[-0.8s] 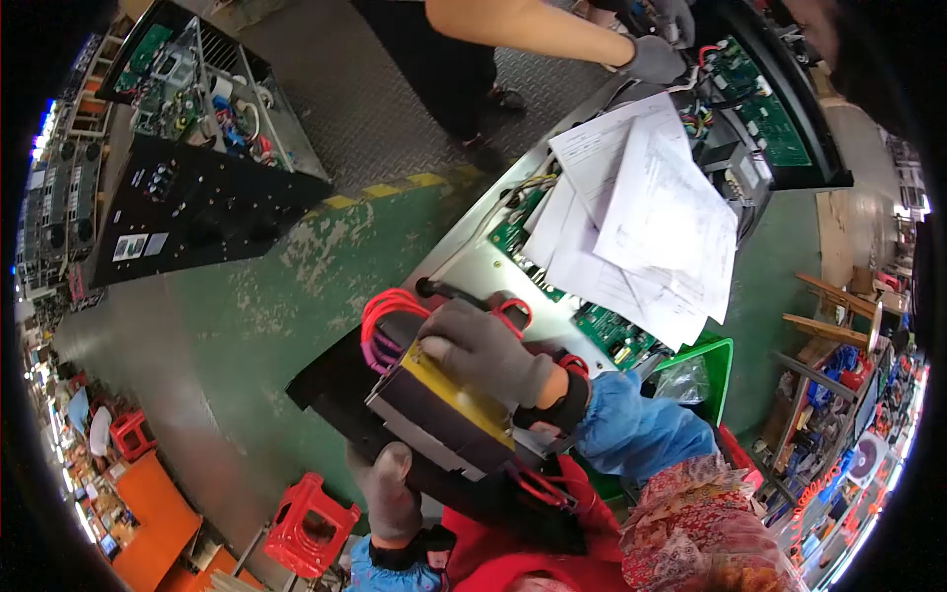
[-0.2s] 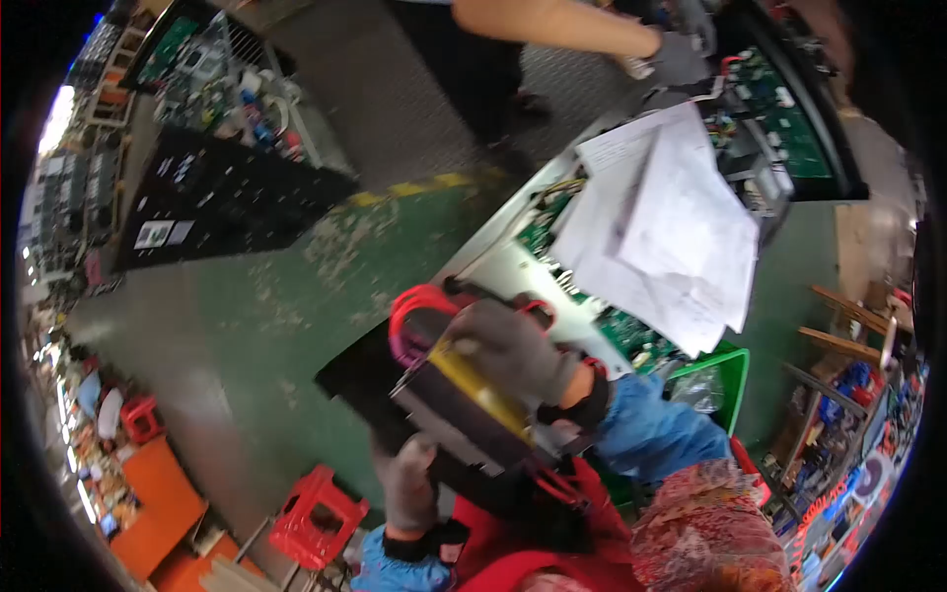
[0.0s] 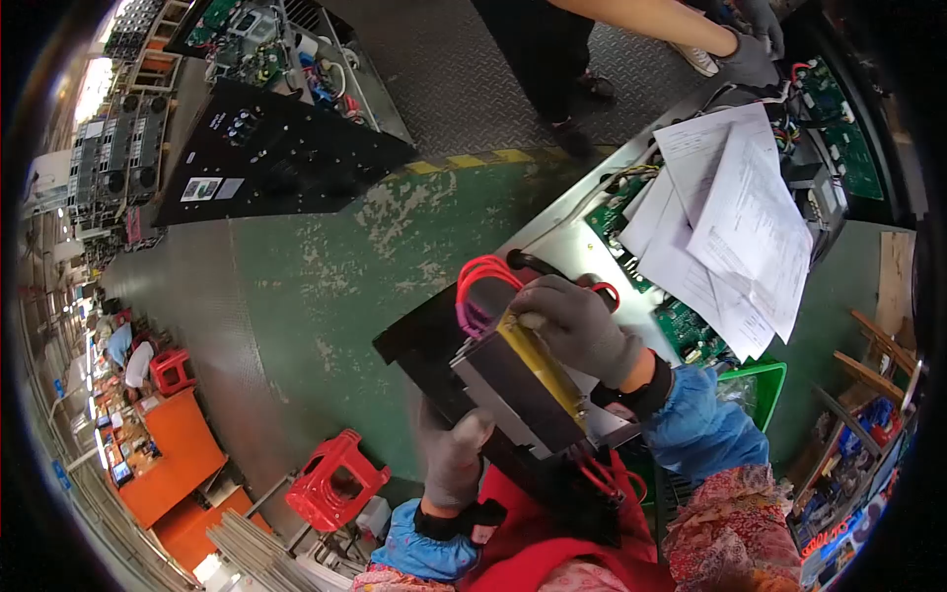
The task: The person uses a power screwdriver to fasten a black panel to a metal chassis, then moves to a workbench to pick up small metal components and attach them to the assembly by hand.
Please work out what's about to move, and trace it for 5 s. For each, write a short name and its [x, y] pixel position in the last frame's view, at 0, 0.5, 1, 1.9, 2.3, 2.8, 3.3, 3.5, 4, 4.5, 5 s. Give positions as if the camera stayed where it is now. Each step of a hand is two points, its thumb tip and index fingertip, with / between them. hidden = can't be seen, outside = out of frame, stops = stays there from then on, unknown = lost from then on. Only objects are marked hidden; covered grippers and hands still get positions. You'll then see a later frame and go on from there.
left hand: [479, 416]/[466, 376] [480, 410]/[460, 368] [479, 413]/[457, 370] [474, 413]/[459, 373] [464, 401]/[448, 370] [468, 400]/[458, 381] [471, 404]/[448, 372] [474, 411]/[456, 373] stops
right hand: [527, 320]/[515, 307] [530, 321]/[519, 308] [522, 311]/[517, 298] [525, 320]/[519, 307] [528, 320]/[521, 307] [528, 319]/[523, 306] [524, 318]/[524, 310] [521, 313]/[524, 307] [525, 315]/[526, 311] [524, 297]/[519, 283] [544, 292]/[528, 285]

